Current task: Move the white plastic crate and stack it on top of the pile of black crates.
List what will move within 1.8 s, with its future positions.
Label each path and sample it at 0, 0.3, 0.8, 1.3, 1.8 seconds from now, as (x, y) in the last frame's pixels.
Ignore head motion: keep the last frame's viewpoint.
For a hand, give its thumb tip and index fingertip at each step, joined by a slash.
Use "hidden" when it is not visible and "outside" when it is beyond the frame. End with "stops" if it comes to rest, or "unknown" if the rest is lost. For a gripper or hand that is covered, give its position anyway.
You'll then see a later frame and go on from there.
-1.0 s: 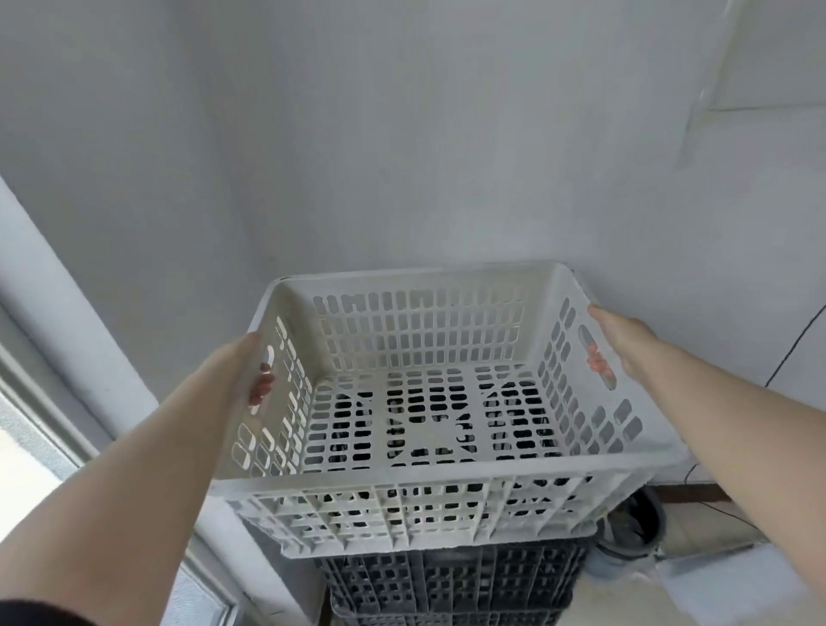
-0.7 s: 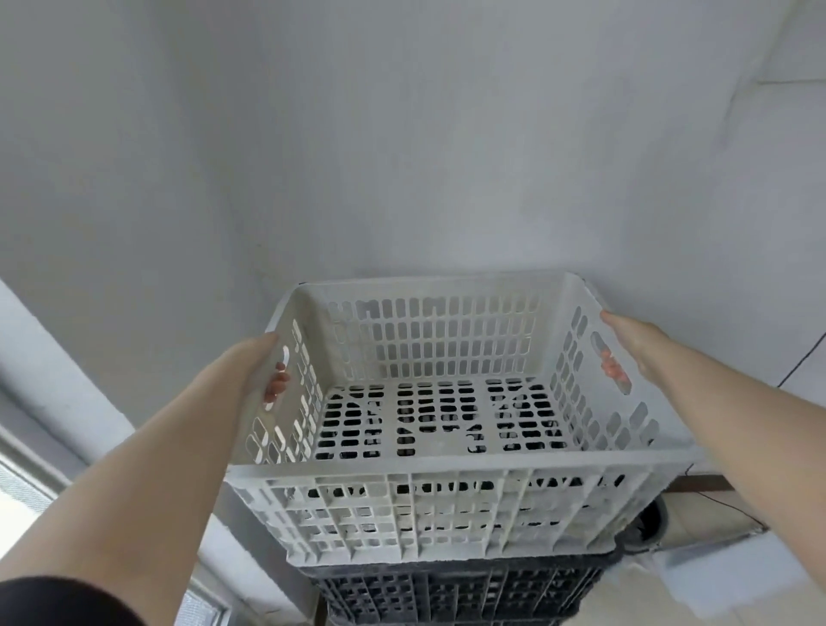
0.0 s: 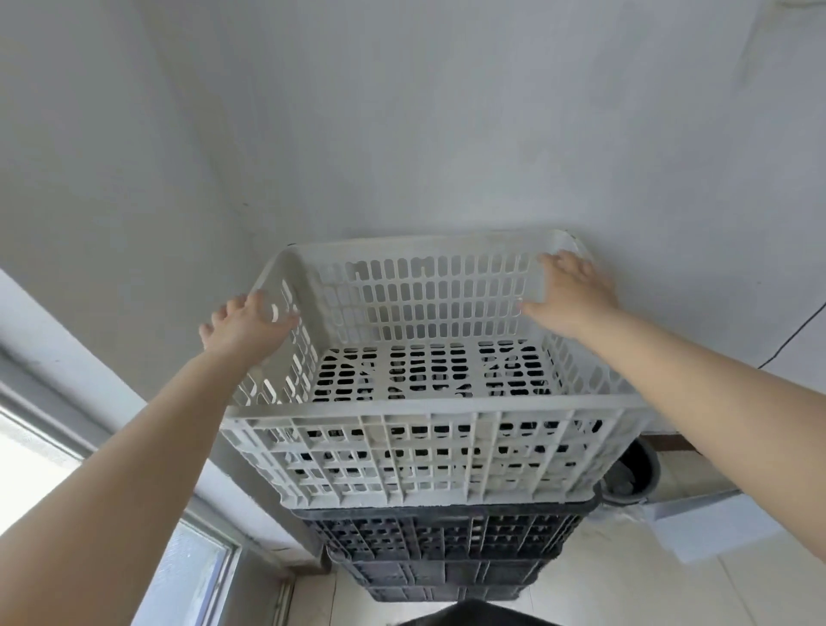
white plastic crate: (435, 370) (442, 376) (459, 394) (460, 407) (447, 419)
left hand: (294, 309)/(262, 290) (381, 390)/(359, 364) (412, 415)/(380, 425) (407, 418)/(370, 431) (389, 449)/(364, 401)
right hand: (519, 299)/(542, 252) (450, 388)/(462, 351) (474, 413)/(499, 399) (476, 438)/(504, 409) (482, 444)/(502, 385)

